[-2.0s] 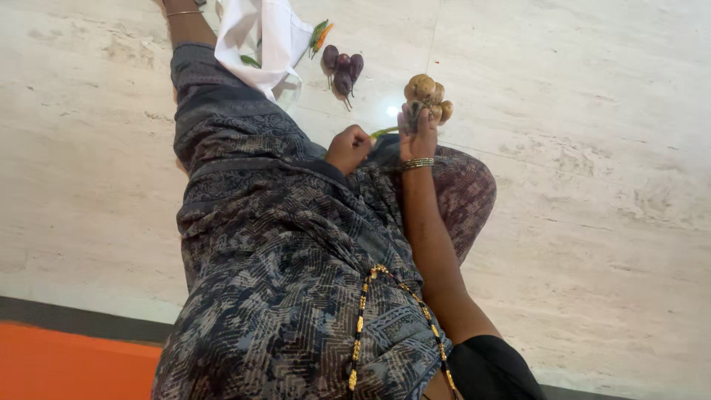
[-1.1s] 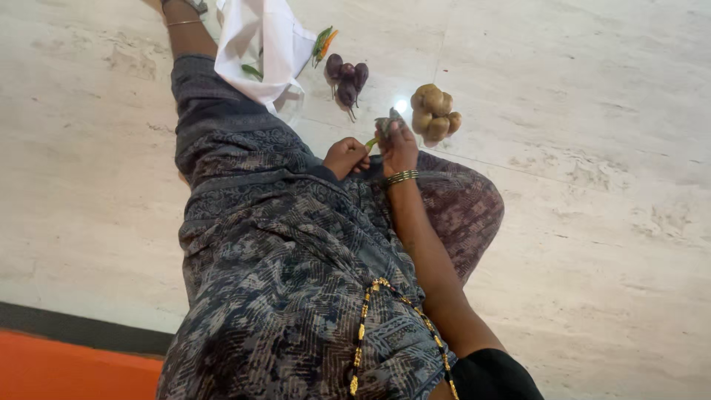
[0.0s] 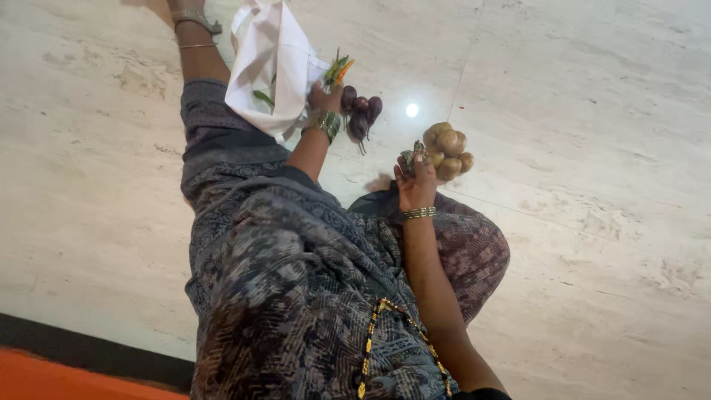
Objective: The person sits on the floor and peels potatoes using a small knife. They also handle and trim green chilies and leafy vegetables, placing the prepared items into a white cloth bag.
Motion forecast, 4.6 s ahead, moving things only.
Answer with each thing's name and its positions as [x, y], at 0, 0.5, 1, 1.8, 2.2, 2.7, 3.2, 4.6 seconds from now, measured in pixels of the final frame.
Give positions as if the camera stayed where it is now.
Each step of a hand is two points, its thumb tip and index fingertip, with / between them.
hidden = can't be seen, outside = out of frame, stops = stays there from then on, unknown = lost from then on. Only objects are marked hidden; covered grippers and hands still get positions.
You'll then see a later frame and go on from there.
dark green chili: [263, 99] [262, 82] [260, 65] hidden hidden hidden hidden hidden
small patterned cloth: [411, 159] [411, 162] [411, 163] [426, 162] [465, 173] [370, 163] [353, 179] [345, 189]
round brown potato: [431, 137] [431, 137] [431, 137] [431, 137] [437, 150] [373, 181] [354, 193] [338, 174]
left hand: [346, 84]/[346, 86] [270, 89]/[272, 89] [266, 74]/[260, 70] [426, 167]/[426, 147] [430, 164]/[431, 138] [358, 176]/[371, 172] [348, 188]/[359, 184] [333, 180]/[346, 169]
right hand: [419, 157]/[419, 154] [418, 160]/[415, 158] [417, 163]/[415, 160] [431, 161]/[429, 155] [471, 178]/[470, 171] [367, 179]/[375, 156] [363, 188]/[358, 171] [344, 194]/[339, 191]

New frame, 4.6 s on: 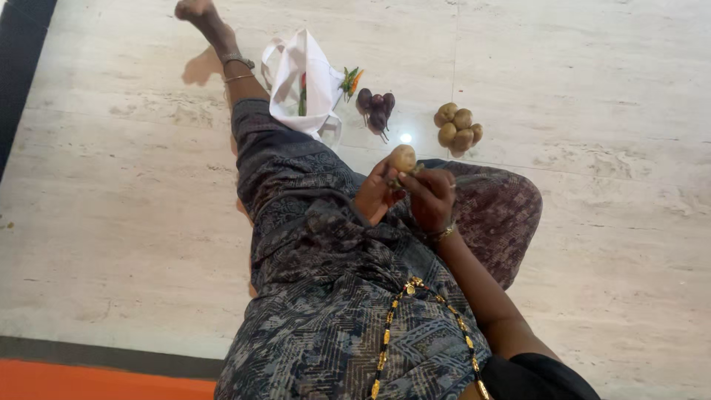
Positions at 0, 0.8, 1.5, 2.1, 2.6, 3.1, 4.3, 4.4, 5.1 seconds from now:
small patterned cloth: [409, 174] [424, 198] [423, 207] [436, 196] [435, 199] [432, 192] [431, 198] [431, 196] [435, 199]
round brown potato: [402, 159] [423, 197] [428, 201] [433, 209] [430, 202] [427, 201] [426, 206] stops
left hand: [392, 169]/[401, 156] [401, 203]/[418, 194] [411, 209]/[420, 189] [417, 208]/[424, 181] [423, 216]/[421, 181] [422, 216]/[415, 178] [423, 216]/[421, 184] [427, 219]/[426, 188] [435, 221]/[429, 185]
right hand: [408, 179]/[404, 176] [432, 216]/[424, 204] [429, 224]/[427, 207] [446, 211]/[443, 193] [439, 214]/[434, 202] [440, 210]/[438, 192] [435, 215]/[434, 201] [443, 210]/[438, 195] [451, 206]/[439, 194]

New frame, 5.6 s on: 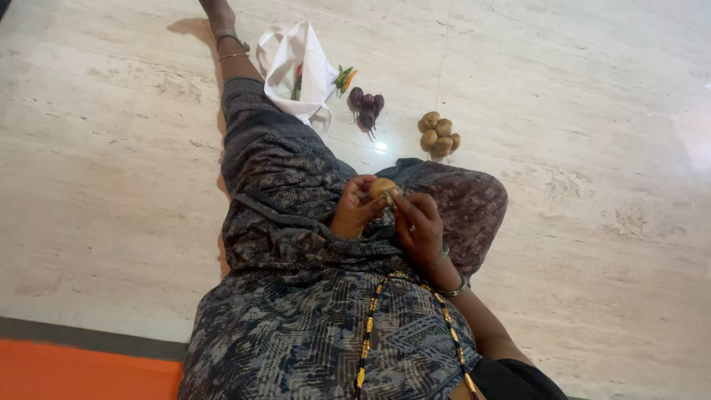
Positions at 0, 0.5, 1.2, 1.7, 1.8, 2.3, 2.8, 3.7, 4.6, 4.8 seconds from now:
small patterned cloth: [391, 197] [405, 188] [401, 183] [392, 182] [392, 185] [396, 176] [388, 189] [384, 190] [391, 185] [387, 183]
round brown potato: [383, 191] [393, 199] [392, 202] [384, 196] [381, 191] [391, 194] [383, 200] [383, 205] [382, 200] [369, 188]
left hand: [381, 202]/[374, 180] [389, 211]/[386, 179] [389, 208]/[391, 184] [383, 203]/[379, 178] [381, 202]/[378, 177] [387, 207]/[388, 183] [385, 215]/[380, 183] [385, 221]/[376, 176] [383, 215]/[377, 178] [369, 200]/[366, 172]
right hand: [399, 206]/[395, 191] [407, 201]/[401, 186] [408, 193]/[404, 175] [403, 198]/[400, 185] [399, 201]/[396, 185] [405, 195]/[401, 174] [400, 208]/[390, 191] [398, 201]/[390, 187] [400, 198]/[393, 181] [392, 203]/[392, 179]

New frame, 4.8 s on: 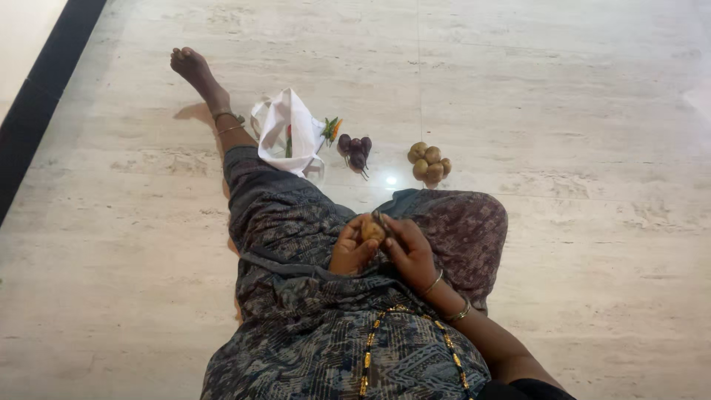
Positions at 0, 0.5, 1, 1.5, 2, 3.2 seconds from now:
small patterned cloth: [381, 222] [391, 227] [370, 237] [388, 224] [378, 231] [382, 221]
round brown potato: [372, 231] [387, 239] [369, 228] [381, 239] [377, 235] [375, 232]
left hand: [372, 241]/[368, 217] [391, 259]/[378, 216] [368, 239]/[362, 213] [379, 253]/[370, 218] [379, 248]/[372, 217] [376, 247]/[366, 216]
right hand: [388, 239]/[384, 218] [403, 233]/[390, 219] [382, 253]/[373, 235] [398, 230]/[388, 218] [395, 242]/[383, 227] [392, 238]/[387, 218]

